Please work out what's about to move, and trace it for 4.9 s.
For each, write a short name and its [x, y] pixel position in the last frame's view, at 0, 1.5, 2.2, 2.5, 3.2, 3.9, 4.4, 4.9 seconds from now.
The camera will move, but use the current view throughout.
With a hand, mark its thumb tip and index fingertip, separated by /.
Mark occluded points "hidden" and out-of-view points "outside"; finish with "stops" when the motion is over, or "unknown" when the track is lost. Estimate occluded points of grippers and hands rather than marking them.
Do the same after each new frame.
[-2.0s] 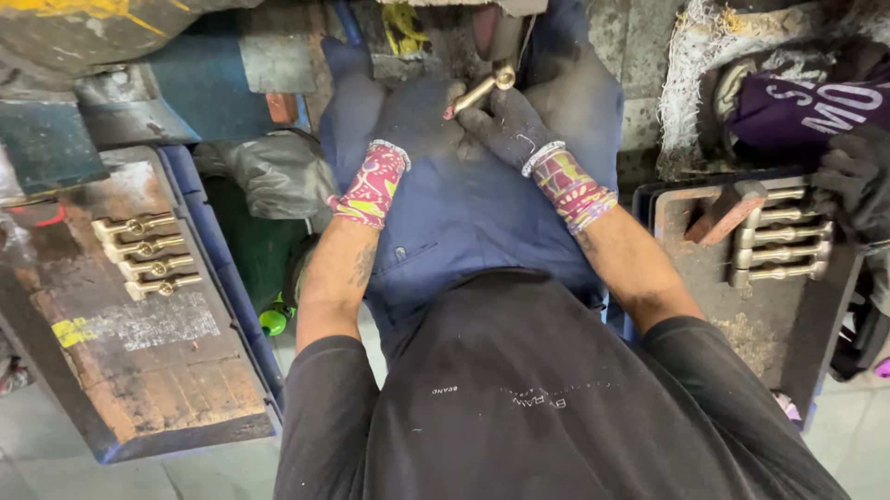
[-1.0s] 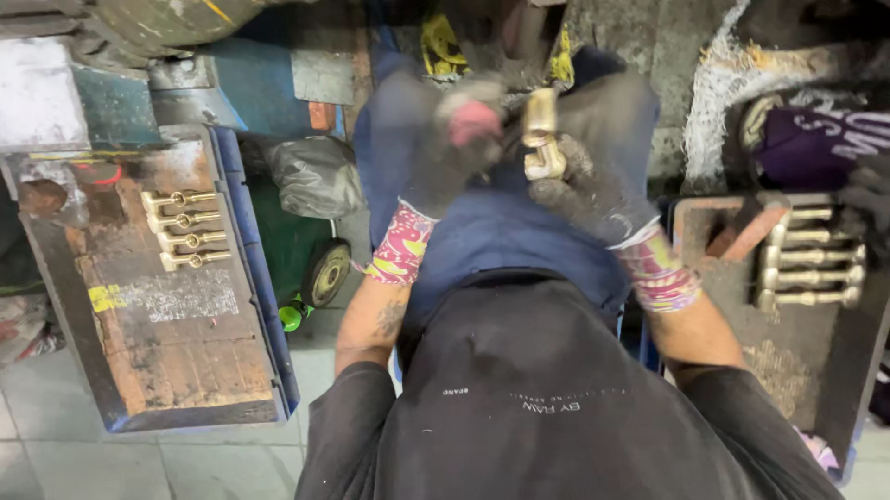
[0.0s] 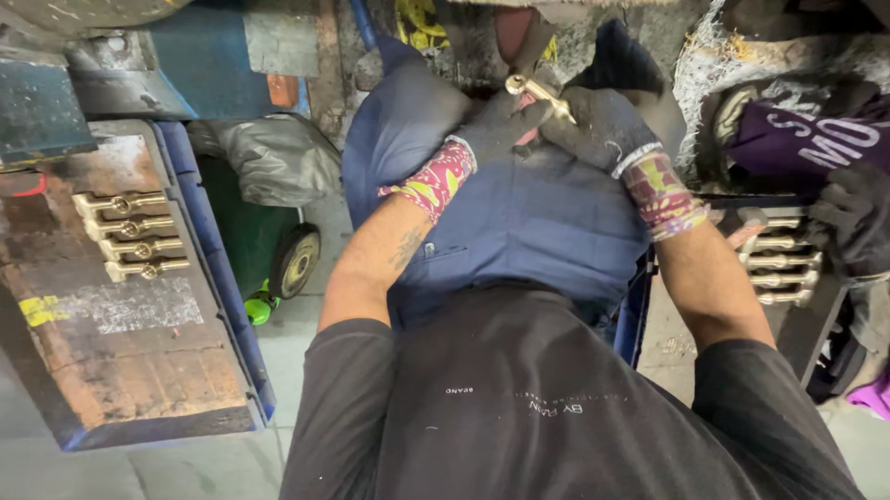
brass double-ended fitting: [558, 107] [561, 105] [533, 88] [573, 174] [553, 172] [526, 109] [517, 96] [554, 203]
small pink pad: [526, 125] [533, 127] [506, 113] [511, 131] [528, 192] [519, 100] [507, 110] [506, 203]
left hand: [550, 109]/[541, 120] [554, 113]/[549, 126] [523, 89]/[528, 89] [551, 190]/[539, 159] [564, 202]/[544, 160] [539, 121]/[523, 104] [537, 117]/[524, 79] [533, 226]/[517, 169]
right hand: [545, 129]/[565, 121] [544, 128]/[563, 117] [518, 115]/[527, 102] [553, 210]/[568, 155] [566, 207]/[555, 164] [515, 139]/[505, 136] [509, 142]/[502, 114] [548, 217]/[582, 179]

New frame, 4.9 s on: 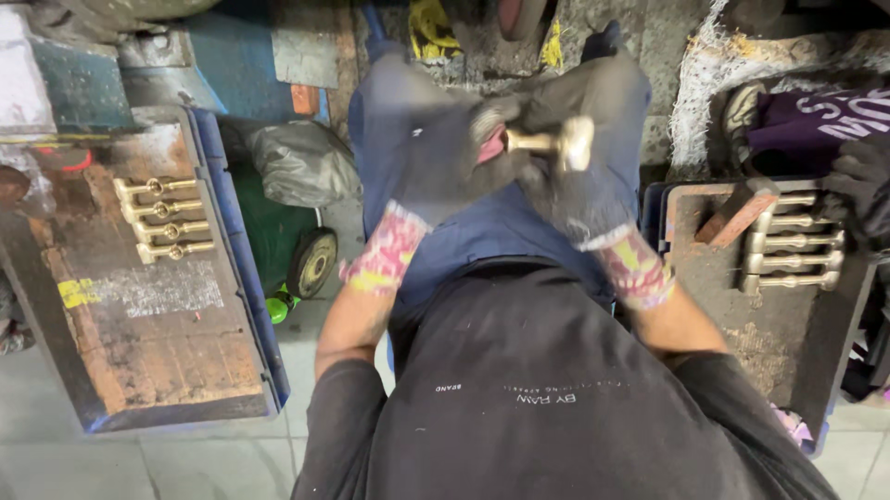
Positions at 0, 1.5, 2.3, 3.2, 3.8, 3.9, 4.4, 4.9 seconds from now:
brass double-ended fitting: [535, 142] [495, 79] [499, 80] [547, 196] [507, 87] [509, 86] [493, 92] [545, 156]
small pink pad: [491, 143] [462, 79] [466, 80] [473, 80] [478, 80] [480, 77] [467, 82] [493, 220]
left hand: [517, 163]/[501, 111] [483, 74]/[478, 77] [488, 77]/[483, 83] [530, 216]/[511, 166] [505, 80]/[497, 85] [506, 78]/[497, 82] [494, 82]/[487, 90] [496, 218]/[505, 205]
right hand: [533, 162]/[558, 112] [474, 102]/[475, 94] [475, 101]/[474, 93] [519, 205]/[532, 187] [493, 97]/[502, 93] [495, 101]/[507, 101] [484, 107]/[490, 100] [529, 182]/[549, 146]

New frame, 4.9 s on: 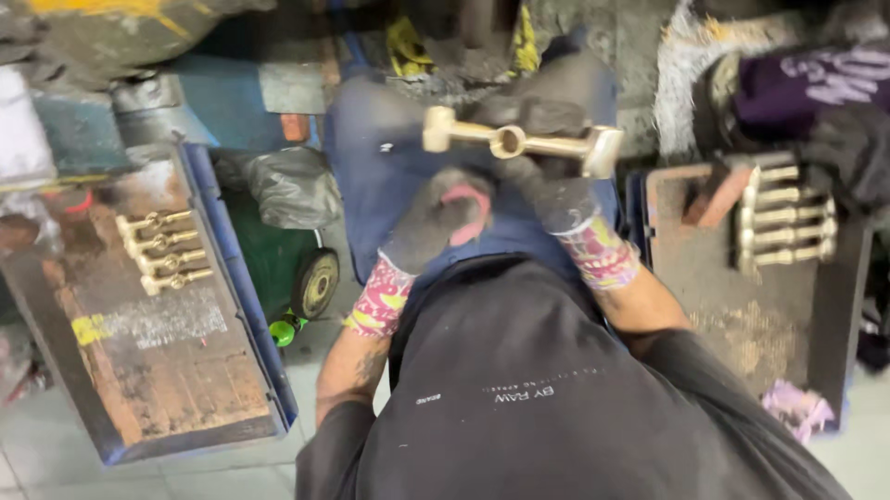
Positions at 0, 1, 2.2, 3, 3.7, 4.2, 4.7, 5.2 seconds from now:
brass double-ended fitting: [512, 142] [470, 101] [459, 98] [465, 147] [504, 129] [505, 80] [510, 85] [512, 90]
small pink pad: [469, 211] hidden hidden [436, 149] [453, 120] [483, 110] [490, 118] [491, 121]
reddish-brown polishing compound bar: [718, 193] [776, 176] [641, 63] [729, 195] stops
left hand: [471, 208]/[481, 195] [480, 100]/[464, 93] [475, 105]/[456, 87] [474, 145]/[454, 128] [465, 118]/[476, 107] [496, 90]/[487, 112] [502, 93]/[506, 92] [507, 97]/[498, 116]
right hand: [499, 170]/[514, 131] [766, 171]/[754, 156] [620, 57]/[667, 28] [615, 161]/[641, 120] [503, 171]/[518, 125] [496, 100]/[513, 76] [500, 100]/[515, 79] [498, 107]/[521, 89]

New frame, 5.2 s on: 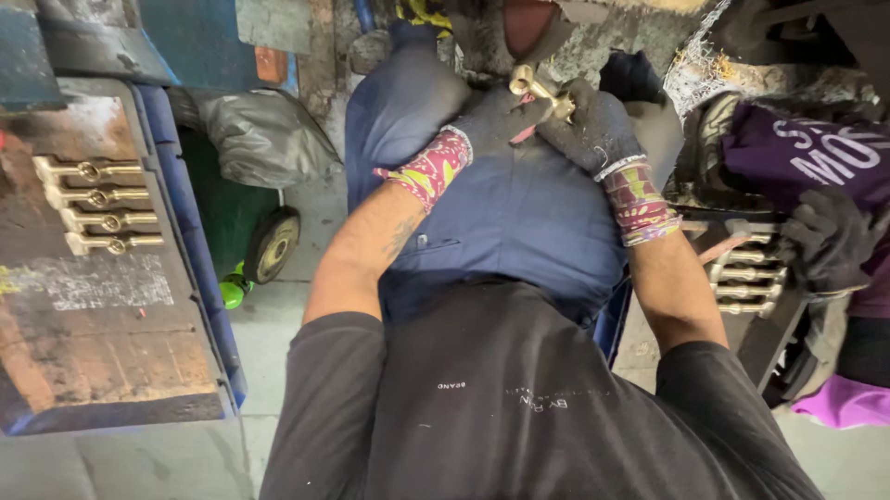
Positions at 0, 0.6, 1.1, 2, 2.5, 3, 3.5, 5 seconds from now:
brass double-ended fitting: [556, 103] [530, 90] [567, 100] [538, 84] [638, 254] [665, 280] [568, 97] [547, 116]
small pink pad: [523, 129] [500, 120] [535, 127] [509, 115] [520, 121] [530, 127] [540, 133] [537, 97]
left hand: [549, 109]/[531, 124] [524, 91]/[516, 101] [563, 105]/[544, 121] [532, 83]/[534, 77] [623, 266]/[600, 236] [633, 287]/[648, 258] [553, 102]/[553, 105] [559, 113]/[551, 99]
right hand: [542, 121]/[567, 105] [522, 111]/[539, 91] [549, 116]/[576, 100] [530, 100]/[547, 83] [611, 266]/[640, 222] [636, 291]/[683, 253] [567, 126]/[596, 105] [526, 128]/[538, 117]

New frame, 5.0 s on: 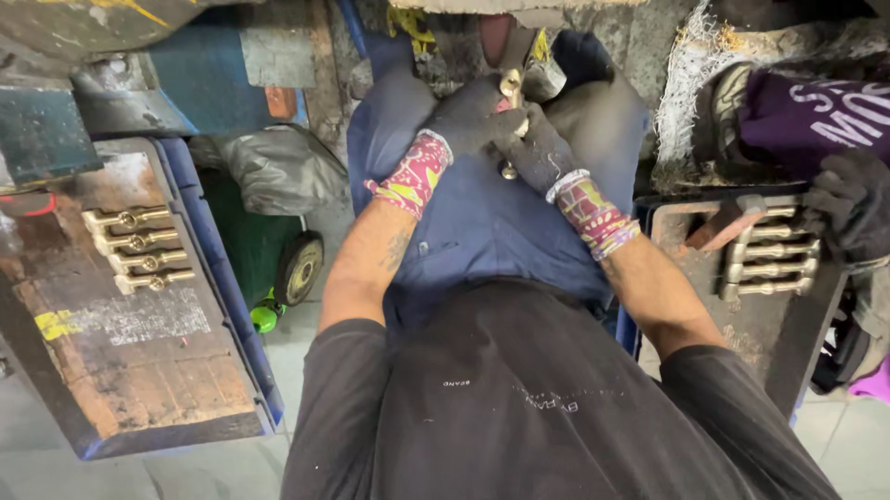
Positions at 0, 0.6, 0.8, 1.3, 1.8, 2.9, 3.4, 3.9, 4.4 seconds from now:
brass double-ended fitting: [516, 122] [503, 129] [494, 124] [549, 233] [507, 133] [524, 219] [479, 123] [485, 108] [480, 109]
small pink pad: [502, 106] [490, 110] [477, 103] [485, 111] [492, 119] [469, 220] [464, 137] [466, 121] [461, 121]
left hand: [523, 118]/[518, 105] [511, 123]/[502, 125] [501, 113]/[492, 115] [543, 264]/[565, 204] [518, 130]/[504, 107] [512, 265]/[499, 203] [464, 138]/[458, 127] [467, 123]/[470, 112] [465, 123]/[467, 108]
right hand: [497, 136]/[510, 124] [489, 145]/[494, 132] [476, 135]/[482, 122] [524, 206]/[523, 152] [492, 146]/[490, 131] [518, 238]/[542, 189] [474, 142]/[487, 138] [477, 126]/[483, 121] [471, 124]/[481, 121]

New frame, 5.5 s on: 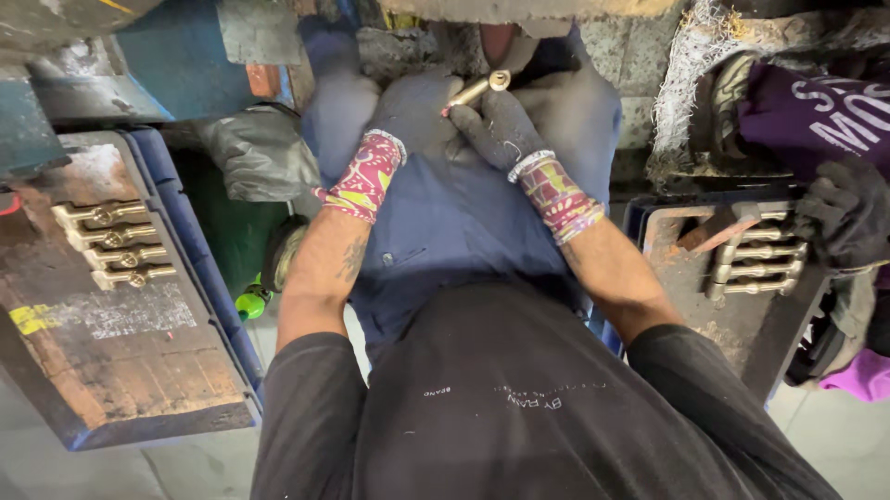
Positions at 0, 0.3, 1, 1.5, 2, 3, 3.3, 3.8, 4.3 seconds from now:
brass double-ended fitting: [466, 94] [457, 94] [511, 176] [485, 90] [476, 106] [511, 122] [515, 86] [527, 91] [525, 98]
small pink pad: [445, 111] [436, 110] [451, 106] [462, 103] [452, 119] [483, 131] [485, 111] [500, 114] [498, 121]
left hand: [452, 120]/[447, 101] [450, 115]/[449, 83] [465, 215]/[472, 183] [470, 121]/[460, 100] [461, 130]/[457, 117] [517, 144]/[515, 112] [508, 92]/[493, 109] [521, 93]/[513, 101] [520, 106]/[518, 108]
right hand: [456, 115]/[465, 117] [443, 114]/[443, 110] [522, 175]/[547, 142] [479, 111]/[475, 96] [470, 127]/[472, 114] [510, 158]/[521, 123] [503, 124]/[523, 100] [511, 124]/[538, 107] [508, 130]/[535, 108]

